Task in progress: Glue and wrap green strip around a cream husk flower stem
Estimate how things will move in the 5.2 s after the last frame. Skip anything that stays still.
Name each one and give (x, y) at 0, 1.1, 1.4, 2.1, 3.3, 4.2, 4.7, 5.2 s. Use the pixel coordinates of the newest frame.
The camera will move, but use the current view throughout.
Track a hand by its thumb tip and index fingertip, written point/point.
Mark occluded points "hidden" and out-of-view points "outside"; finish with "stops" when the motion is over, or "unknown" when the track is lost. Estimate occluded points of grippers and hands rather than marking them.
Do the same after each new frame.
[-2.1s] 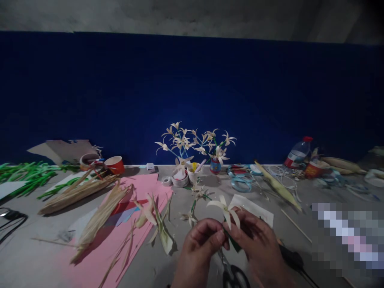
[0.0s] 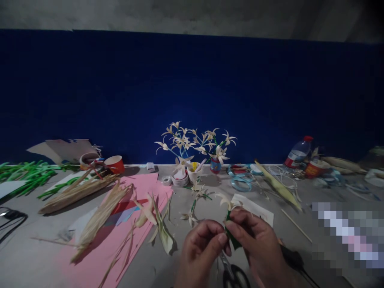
cream husk flower: (229, 205) (230, 207) (232, 209) (231, 210) (228, 208) (218, 217) (222, 217) (223, 217)
left hand: (225, 233)/(224, 239) (224, 234)/(223, 242) (227, 238)/(227, 257) (224, 236)/(224, 242) (226, 238)/(224, 242) (227, 224)/(221, 227) (230, 229)/(227, 230) (226, 229)/(221, 229)
right hand: (227, 221)/(233, 227) (226, 226)/(230, 233) (227, 228)/(232, 238) (225, 227)/(228, 231) (225, 228)/(232, 231) (222, 236)/(231, 248) (226, 238)/(238, 248) (222, 237)/(231, 244)

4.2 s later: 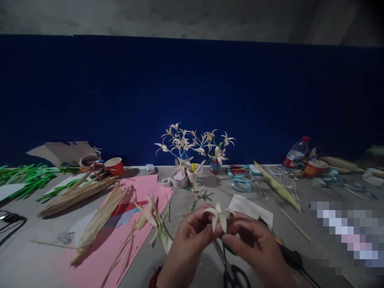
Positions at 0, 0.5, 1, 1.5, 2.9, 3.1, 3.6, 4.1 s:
right hand: (222, 235)/(230, 247) (225, 237)/(237, 248) (221, 237)/(231, 244) (222, 233)/(229, 240) (222, 244)/(231, 245) (222, 244)/(233, 244) (219, 240)/(226, 243) (220, 237)/(228, 239)

